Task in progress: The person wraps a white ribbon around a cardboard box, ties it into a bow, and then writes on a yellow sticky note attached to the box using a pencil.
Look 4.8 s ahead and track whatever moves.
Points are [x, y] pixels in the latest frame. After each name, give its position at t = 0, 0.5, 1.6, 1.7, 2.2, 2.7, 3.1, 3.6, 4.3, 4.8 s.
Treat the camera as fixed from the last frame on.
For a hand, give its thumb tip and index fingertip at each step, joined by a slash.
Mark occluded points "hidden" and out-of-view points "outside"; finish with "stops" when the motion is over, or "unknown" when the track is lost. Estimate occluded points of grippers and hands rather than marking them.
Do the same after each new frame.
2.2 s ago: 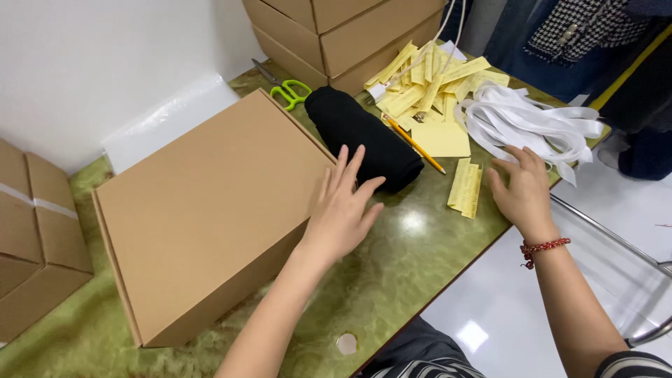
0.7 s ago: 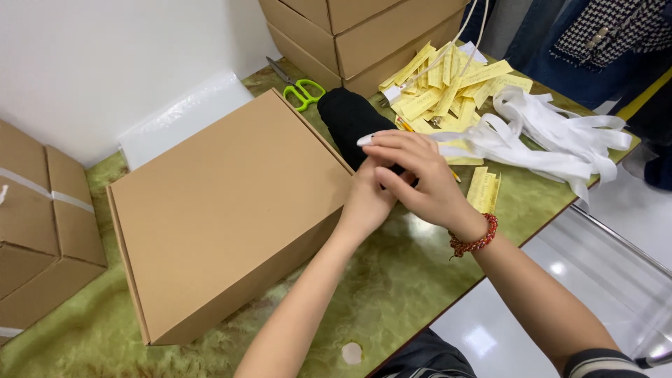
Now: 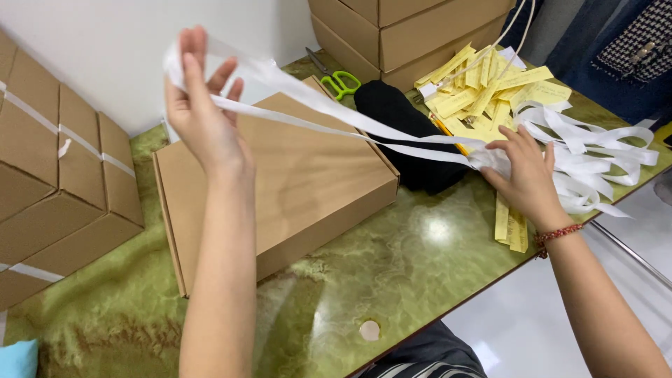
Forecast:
white ribbon: [289, 92] [352, 143] [306, 188] [303, 188] [372, 133] [356, 94] [298, 129] [302, 175] [6, 355] [134, 279]
pile of white ribbons: [583, 155] [581, 150] [597, 147] [594, 149] [572, 150] [572, 150] [572, 150] [572, 150] hidden hidden
folded yellow paper slips: [511, 226] [511, 226] [511, 226] [511, 226] [480, 208] [474, 205] [489, 195] [481, 206] stops
left hand: [191, 57]/[183, 35] [415, 128]/[426, 109] [198, 94]/[177, 89] [241, 99]/[231, 101] [413, 139]/[408, 99] [314, 70]/[329, 83] [231, 98]/[197, 66] [318, 141]/[333, 140] outside outside
right hand: [482, 170]/[487, 152] [498, 186]/[506, 152] [525, 141]/[535, 129] [510, 140]/[523, 128] [439, 107]/[441, 103] [454, 119]/[451, 110] [416, 81]/[401, 85] [322, 102]/[298, 94] [138, 287]/[145, 288] [262, 135]/[275, 139]

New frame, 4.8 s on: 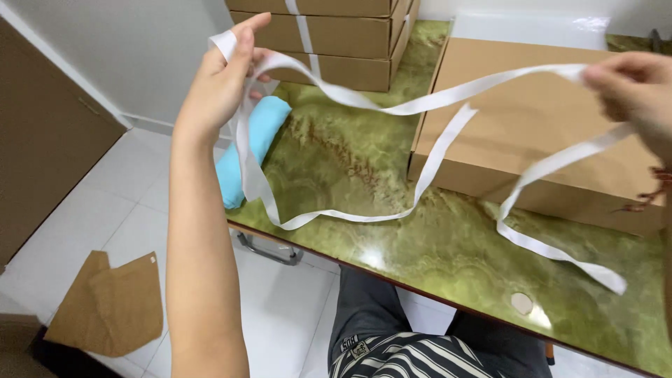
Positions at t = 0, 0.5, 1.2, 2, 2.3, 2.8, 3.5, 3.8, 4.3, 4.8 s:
brown cardboard box: [546, 126] [546, 126] [546, 126] [546, 126] [546, 126] [546, 126] [546, 126] [551, 117] [554, 117] [643, 35]
white ribbon: [420, 105] [535, 120] [504, 103] [530, 83] [506, 99] [553, 129] [542, 120] [539, 122] [536, 117] [393, 114]
left hand: [247, 29]/[269, 18] [346, 87]/[335, 112] [407, 133]/[411, 121] [530, 65]/[527, 75] [474, 64]/[480, 56] [450, 101]/[441, 106] [423, 90]/[417, 105] [412, 99]/[414, 112] [405, 94]/[409, 105] [403, 58]/[411, 62]
right hand: [583, 72]/[590, 83] outside [591, 94]/[598, 99] [561, 49]/[507, 73] [558, 89]/[539, 117] [671, 154]/outside outside/[669, 150] outside/[655, 158] [671, 145]/[656, 154] outside

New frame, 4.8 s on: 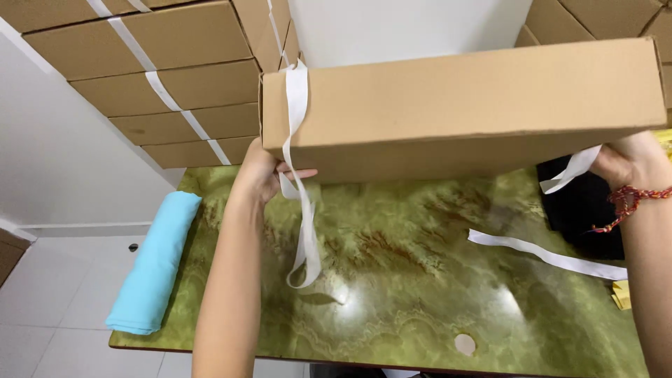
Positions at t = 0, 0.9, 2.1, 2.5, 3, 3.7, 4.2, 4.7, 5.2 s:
brown cardboard box: [457, 110] [436, 119] stops
white ribbon: [299, 184] [321, 157] [399, 172] [394, 168] [398, 173] [429, 157] [433, 161] [393, 154] [405, 157]
left hand: [290, 136]/[299, 136] [309, 137]/[311, 131] [408, 177]/[415, 182] [401, 170]/[408, 170] [398, 172]/[403, 176] [440, 156]/[445, 179] [425, 161]/[430, 172] [421, 174]/[426, 166] [428, 181]/[430, 154]
right hand: [589, 123]/[573, 115] [557, 146]/[552, 156] [446, 139]/[434, 150] [437, 148]/[426, 158] [431, 143]/[417, 162] [417, 170]/[414, 189] [454, 181]/[453, 182] [380, 159]/[387, 156] [422, 160]/[431, 163]

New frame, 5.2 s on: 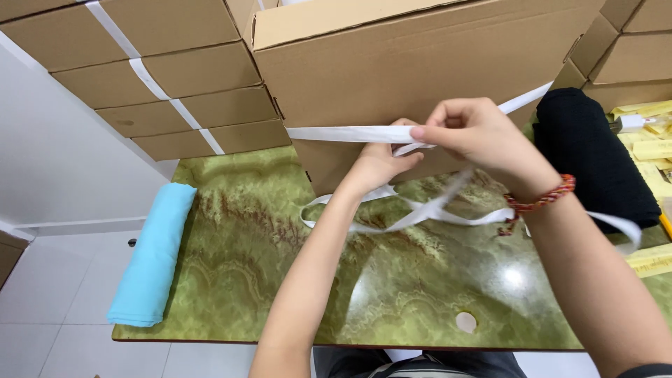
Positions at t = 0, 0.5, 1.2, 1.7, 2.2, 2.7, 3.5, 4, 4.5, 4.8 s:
white ribbon: [399, 134] [410, 152] [398, 129] [404, 125] [404, 126] [407, 132] [400, 136] [406, 127] [417, 127] [418, 127]
left hand: [423, 159]/[424, 132] [415, 139]/[419, 135] [387, 129]/[391, 128] [378, 132]/[385, 137] [392, 133]/[400, 133] [390, 135]/[396, 135] [391, 140]/[395, 137] [374, 143]/[401, 130] outside outside
right hand: [416, 136]/[425, 139] [441, 157]/[442, 160] [401, 228]/[404, 229] [455, 128]/[458, 136] [435, 131]/[437, 134] [419, 145]/[413, 133] [411, 129]/[410, 127] [413, 126]/[417, 133] [424, 130]/[417, 130] [426, 129]/[419, 129]

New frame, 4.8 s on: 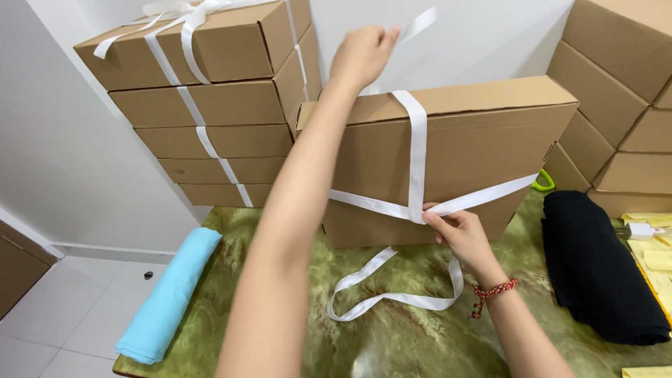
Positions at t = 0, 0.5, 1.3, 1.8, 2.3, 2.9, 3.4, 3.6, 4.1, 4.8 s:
brown cardboard box: [436, 158] [436, 158] [436, 158] [436, 158] [436, 158] [436, 160] [417, 156] [406, 151] [386, 193] [419, 252]
white ribbon: [417, 213] [418, 214] [425, 191] [419, 186] [420, 184] [420, 187] [404, 175] [389, 169] [327, 231] [378, 212]
left hand: [398, 25]/[388, 50] [427, 173]/[416, 172] [433, 117]/[397, 112] [428, 107]/[407, 110] [419, 98]/[409, 103] [447, 136]/[419, 88] [408, 124]/[392, 113] [377, 114]/[334, 107] [288, 181]/[304, 108] [377, 289]/[391, 240]
right hand: [425, 215]/[420, 214] [425, 212]/[423, 210] [440, 206]/[420, 213] [415, 214]/[410, 219] [404, 225]/[394, 223] [405, 231]/[392, 229] [401, 241]/[393, 244] [408, 242]/[399, 243] [426, 211]/[420, 197] [469, 97]/[448, 94]

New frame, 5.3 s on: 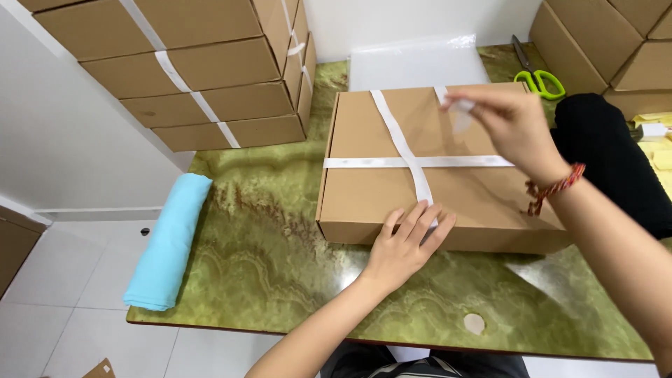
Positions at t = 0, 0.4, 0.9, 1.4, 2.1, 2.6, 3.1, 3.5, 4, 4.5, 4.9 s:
white ribbon: [414, 162] [439, 163] [439, 162] [437, 160] [436, 156] [426, 151] [427, 147] [424, 150] [421, 150] [414, 148] [413, 151]
left hand: [430, 228]/[450, 214] [456, 238]/[450, 208] [396, 182]/[400, 161] [323, 171]/[326, 166] [325, 159]/[326, 164] [324, 148]/[324, 163] [322, 142]/[320, 156] [318, 145]/[317, 155] [436, 237]/[407, 198] [431, 238]/[427, 243] [439, 249]/[438, 254]
right hand: [462, 106]/[450, 93] [478, 206]/[456, 197] [577, 164]/[559, 160] [561, 151]/[556, 173] [558, 149]/[559, 170] [547, 150]/[539, 164] [547, 153]/[533, 165] [547, 156]/[536, 155] [461, 103]/[453, 79] [426, 86]/[418, 89] [430, 83]/[417, 79]

